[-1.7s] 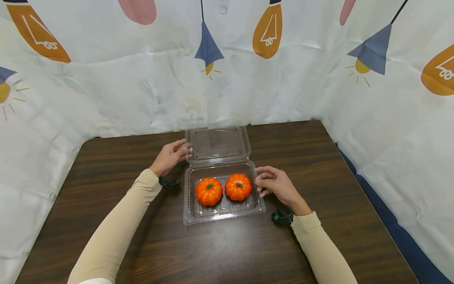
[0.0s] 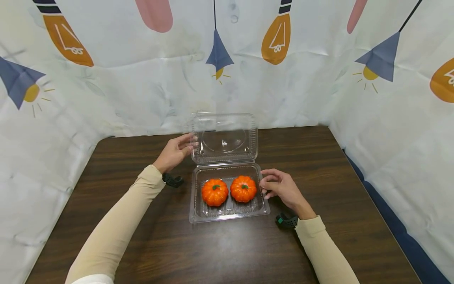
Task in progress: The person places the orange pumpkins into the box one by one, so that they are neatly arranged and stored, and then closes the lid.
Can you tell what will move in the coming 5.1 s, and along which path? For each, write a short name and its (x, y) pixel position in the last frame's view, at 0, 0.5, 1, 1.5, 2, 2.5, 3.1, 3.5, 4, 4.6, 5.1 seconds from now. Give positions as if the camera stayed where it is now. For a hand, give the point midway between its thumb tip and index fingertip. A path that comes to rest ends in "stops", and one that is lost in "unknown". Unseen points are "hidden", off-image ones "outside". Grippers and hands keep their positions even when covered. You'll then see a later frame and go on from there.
clear plastic clamshell box: (227, 169) (227, 167) (227, 168) (227, 169) (228, 172) (228, 175) (228, 181) stops
left hand: (185, 140) (187, 139) (188, 138) (187, 139) (182, 138) (181, 145) (188, 153) (191, 161) (190, 165) (190, 170) (191, 175)

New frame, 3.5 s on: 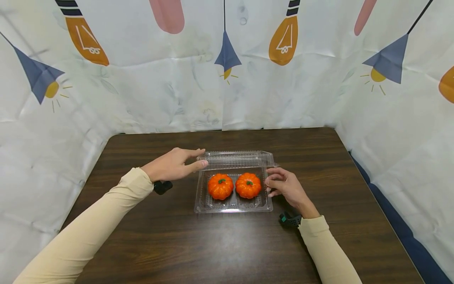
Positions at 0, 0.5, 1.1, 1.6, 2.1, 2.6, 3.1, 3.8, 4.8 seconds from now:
left hand: (199, 157) (197, 161) (197, 166) (198, 171) (198, 177) (198, 182) (198, 186) (198, 191) (186, 184)
right hand: (260, 178) (259, 178) (260, 178) (260, 178) (262, 177) (268, 179) (268, 191) (262, 208) (260, 213)

